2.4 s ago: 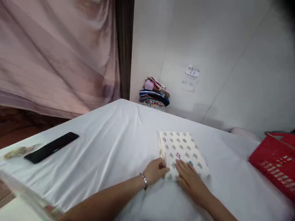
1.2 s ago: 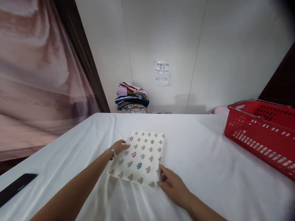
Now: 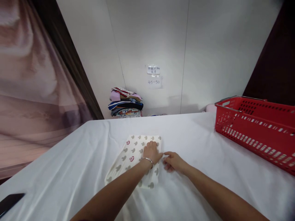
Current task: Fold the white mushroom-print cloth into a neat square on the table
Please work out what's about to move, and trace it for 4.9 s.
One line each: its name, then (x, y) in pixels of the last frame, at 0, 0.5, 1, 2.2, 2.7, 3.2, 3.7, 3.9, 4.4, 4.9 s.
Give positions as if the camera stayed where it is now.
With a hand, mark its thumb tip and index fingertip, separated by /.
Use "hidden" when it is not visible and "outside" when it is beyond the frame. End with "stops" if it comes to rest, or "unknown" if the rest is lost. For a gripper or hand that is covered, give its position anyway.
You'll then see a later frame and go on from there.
white mushroom-print cloth: (138, 159) (138, 159) (138, 160) (140, 161) (139, 162) (140, 159) (142, 160) (150, 162) (159, 168) (162, 165)
left hand: (161, 153)/(157, 146) (155, 151)/(155, 148) (158, 144)/(156, 143) (163, 157)/(158, 145) (152, 163)/(157, 157) (135, 164)/(133, 155) (121, 190)/(126, 169) (133, 205)/(140, 185) (145, 187)/(149, 183) (138, 156)/(139, 150)
right hand: (164, 159)/(163, 155) (158, 146)/(158, 146) (161, 144)/(159, 143) (160, 141)/(161, 141) (149, 160)/(148, 149) (149, 189)/(142, 175) (164, 180)/(150, 174) (181, 168)/(170, 165) (177, 174)/(169, 165) (155, 212)/(148, 186)

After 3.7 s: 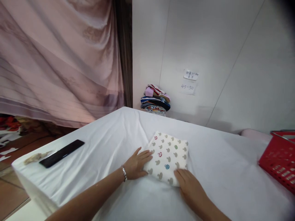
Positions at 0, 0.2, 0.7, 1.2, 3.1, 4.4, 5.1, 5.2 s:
white mushroom-print cloth: (168, 156) (176, 161) (185, 171) (187, 169) (183, 161) (183, 156) stops
left hand: (146, 173)/(154, 157) (157, 190)/(165, 177) (171, 181)/(175, 179) (163, 150)/(164, 146) unknown
right hand: (186, 184)/(173, 172) (207, 183)/(194, 173) (202, 187)/(195, 174) (173, 209)/(172, 182) (205, 153)/(209, 149) (194, 183)/(191, 178) (189, 183)/(186, 177) (190, 184)/(186, 177)

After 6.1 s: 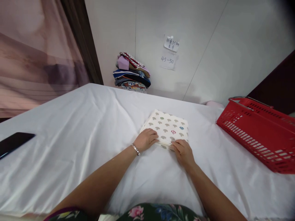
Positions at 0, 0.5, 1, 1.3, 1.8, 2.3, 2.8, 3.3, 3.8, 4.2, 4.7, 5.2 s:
white mushroom-print cloth: (166, 128) (167, 129) (166, 129) (166, 129) (168, 132) (169, 135) (173, 134) (173, 133) (173, 133) (168, 135) (171, 137) (172, 134)
left hand: (158, 140)/(159, 139) (147, 135)/(149, 136) (141, 135)/(145, 136) (146, 131)/(143, 135) (147, 135)/(146, 128) (160, 150)/(157, 143) (151, 126)/(149, 129) (152, 117)/(150, 119) (161, 120)/(160, 116) (160, 120)/(160, 116) (161, 121)/(158, 118) (160, 124)/(160, 118)
right hand: (174, 146)/(171, 143) (174, 147)/(170, 143) (174, 147)/(168, 144) (178, 144)/(174, 144) (185, 137)/(188, 129) (175, 129)/(174, 123) (158, 133)/(156, 127) (149, 145)/(147, 134) (148, 148)/(145, 136) (170, 124)/(168, 118) (177, 118)/(181, 114) (182, 115)/(180, 103)

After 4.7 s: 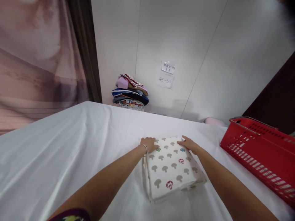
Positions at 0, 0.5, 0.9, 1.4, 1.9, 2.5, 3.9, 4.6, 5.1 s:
white mushroom-print cloth: (171, 166) (172, 165) (167, 129) (152, 152) (152, 151) (151, 156) (146, 155) (145, 155) (143, 156)
left hand: (159, 146)/(156, 141) (157, 150)/(158, 142) (153, 123)/(151, 118) (136, 177)/(143, 170) (137, 172)/(144, 167) (138, 179)/(141, 173) (126, 165)/(127, 168) (128, 166)/(128, 168) (128, 170)/(123, 179)
right hand: (178, 141)/(182, 136) (182, 141)/(180, 126) (190, 124)/(194, 105) (182, 170)/(173, 160) (176, 168)/(171, 160) (174, 168)/(168, 161) (131, 155)/(130, 154) (128, 155)/(129, 153) (127, 155)/(128, 153)

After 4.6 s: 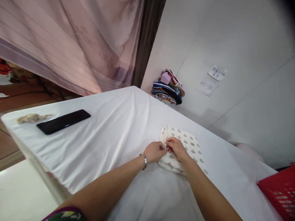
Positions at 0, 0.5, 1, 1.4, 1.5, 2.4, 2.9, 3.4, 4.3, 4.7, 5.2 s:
left hand: (166, 152)/(164, 153) (166, 154)/(160, 159) (164, 154)/(162, 151) (164, 153)/(163, 152) (164, 154)/(163, 152) (164, 153)/(164, 148) (163, 153)/(163, 152) (163, 153)/(163, 153) stops
right hand: (166, 143)/(167, 142) (166, 142)/(166, 141) (167, 140)/(167, 139) (164, 138)/(168, 141) (164, 138)/(168, 141) (165, 138)/(167, 141) (170, 130)/(167, 125) (169, 127)/(168, 127) (167, 126)/(165, 125) (168, 127)/(165, 125) (169, 132)/(165, 133)

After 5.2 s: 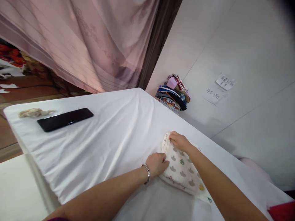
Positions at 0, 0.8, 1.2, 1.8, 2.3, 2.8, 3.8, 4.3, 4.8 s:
left hand: (167, 162)/(163, 164) (166, 162)/(163, 165) (166, 162)/(163, 165) (169, 161)/(164, 165) (169, 160)/(165, 164) (169, 159)/(165, 164) (167, 159)/(166, 155) (167, 161)/(166, 160) (165, 158)/(164, 161)

